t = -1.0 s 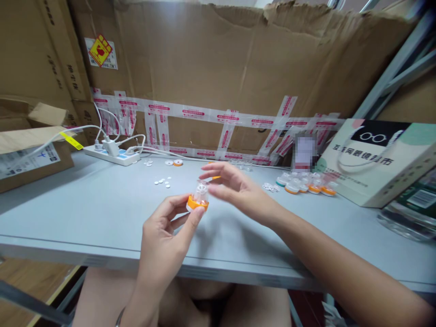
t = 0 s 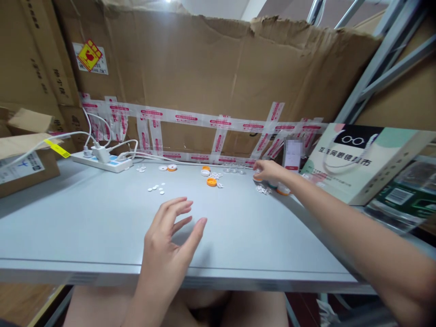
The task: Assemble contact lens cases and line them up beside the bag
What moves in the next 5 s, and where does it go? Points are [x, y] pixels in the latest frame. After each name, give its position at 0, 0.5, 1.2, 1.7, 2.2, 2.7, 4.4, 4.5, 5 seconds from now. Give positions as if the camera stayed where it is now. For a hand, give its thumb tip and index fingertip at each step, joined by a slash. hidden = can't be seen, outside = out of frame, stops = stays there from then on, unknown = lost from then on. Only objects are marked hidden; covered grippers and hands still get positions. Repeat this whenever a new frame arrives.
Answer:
white round base disc: [163, 168] [163, 168] [163, 168] [163, 168] [163, 168] [163, 167] [196, 210] stops
small white gear: hidden hidden [142, 170] [152, 169] [191, 211] [193, 212] hidden hidden hidden
left hand: [199, 219]/[197, 209] [197, 219]/[197, 210] [188, 222]/[202, 226] [186, 222]/[200, 223] [159, 231]/[169, 225] [168, 168]/[167, 164] [134, 187]/[132, 185] [135, 187]/[133, 185] [134, 185]/[130, 189]
right hand: [257, 177]/[254, 172] [252, 172]/[252, 170] [142, 169]/[145, 168] [153, 171]/[151, 171] [194, 212]/[191, 212] [195, 208]/[194, 205] [198, 219]/[195, 207] stops

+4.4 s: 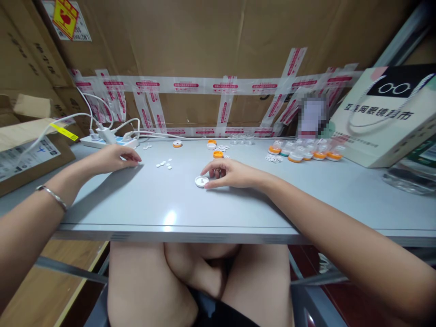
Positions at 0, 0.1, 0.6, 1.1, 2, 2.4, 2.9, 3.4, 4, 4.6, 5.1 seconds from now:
left hand: [141, 164]/[140, 163] [142, 164]/[140, 163] [141, 163]/[139, 167] [139, 163]/[135, 165] [200, 177]/[199, 181] [197, 177]/[202, 180] [190, 187]/[201, 184] [192, 185]/[203, 183] [193, 186]/[204, 185] [190, 188]/[203, 186] [161, 163]/[162, 163]

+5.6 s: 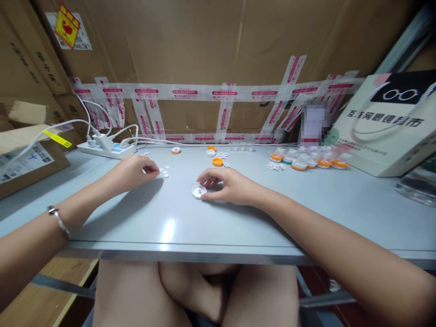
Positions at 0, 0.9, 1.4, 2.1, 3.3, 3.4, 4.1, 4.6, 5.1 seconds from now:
small white gear: [158, 174] [196, 190] hidden hidden hidden hidden hidden hidden hidden
left hand: [161, 173]/[159, 177] [200, 194]/[190, 191] [191, 185]/[187, 185] [170, 175]/[168, 174] [198, 199]/[197, 187] [199, 201]/[198, 191] [200, 198]/[200, 191] stops
right hand: [201, 198]/[198, 186] [201, 201]/[195, 185] [199, 201]/[196, 186] [198, 180]/[203, 174] [201, 194]/[201, 191] [201, 194]/[201, 193] [202, 192]/[202, 192] [201, 194]/[204, 195] [203, 193]/[202, 190]

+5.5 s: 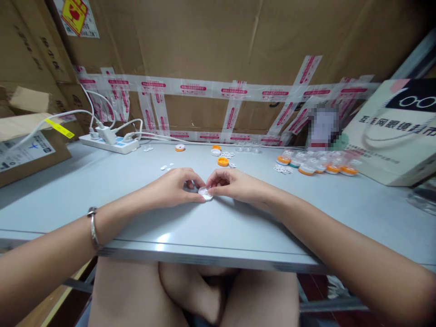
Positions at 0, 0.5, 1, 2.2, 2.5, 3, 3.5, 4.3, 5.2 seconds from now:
white round base disc: [206, 193] [206, 191] [206, 187] [211, 172] [238, 145] [241, 147] [236, 150] [222, 162] [223, 160]
orange round cap: [223, 162] [223, 162] [223, 162] [223, 162] [223, 162] [223, 162] [219, 151] [216, 158] [217, 159]
left hand: [206, 199]/[206, 191] [207, 198]/[207, 189] [201, 191]/[210, 186] [201, 173]/[198, 171] [210, 154]/[209, 149] [221, 158]/[222, 151] [221, 155]/[214, 156] [215, 163]/[219, 153] [218, 168]/[217, 155]
right hand: [205, 194]/[207, 190] [211, 184]/[209, 182] [208, 189]/[208, 179] [211, 175]/[211, 165] [237, 149]/[240, 140] [238, 153]/[240, 142] [236, 154]/[236, 146] [221, 170]/[218, 158] [217, 170]/[216, 157]

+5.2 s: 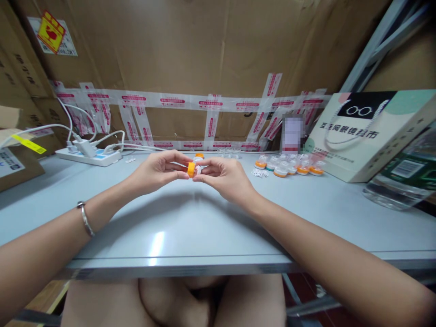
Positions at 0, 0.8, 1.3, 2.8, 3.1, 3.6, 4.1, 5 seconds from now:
white round base disc: [198, 170] [198, 171] [197, 173] [188, 195] [189, 197] [187, 202] stops
orange round cap: [191, 169] [194, 170] [192, 172] [184, 189] [185, 192] [181, 196] stops
white perforated lens basket: hidden hidden hidden hidden [256, 171] [214, 165] [189, 163] [174, 197]
white perforated lens basket: [212, 172] [212, 172] [212, 172] [212, 172] [212, 172] [212, 172] [212, 172] [183, 181]
left hand: [192, 177]/[192, 165] [195, 175]/[193, 170] [195, 176]/[192, 173] [185, 198]/[193, 191] [189, 201]/[195, 190] [196, 181]/[195, 169] [187, 166]/[187, 168] [168, 205]/[166, 210]
right hand: [193, 179]/[192, 166] [196, 178]/[190, 168] [196, 180]/[189, 173] [225, 165]/[225, 165] [255, 175]/[254, 172] [213, 164]/[217, 162] [209, 164]/[211, 162] [182, 183]/[183, 170]

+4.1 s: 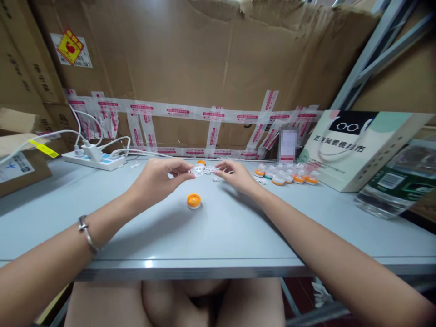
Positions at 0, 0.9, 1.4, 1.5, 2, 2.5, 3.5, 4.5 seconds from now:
white perforated lens basket: [196, 171] [183, 202] [179, 203] [180, 204] [187, 211] [187, 211] [183, 201] [183, 204]
white perforated lens basket: [215, 179] [192, 187] [184, 199] [184, 199] [190, 207] [192, 207] hidden hidden
left hand: [195, 174]/[195, 175] [177, 209]/[175, 214] [174, 209]/[175, 213] [174, 210]/[175, 214] [177, 216]/[185, 218] [181, 217]/[187, 215] [173, 210]/[176, 210] [175, 213]/[177, 212]
right hand: [213, 172]/[215, 169] [191, 189]/[191, 177] [182, 205]/[180, 195] [182, 207]/[181, 196] [190, 219]/[195, 204] [189, 218]/[195, 204] [220, 169]/[218, 168] [220, 178]/[219, 177]

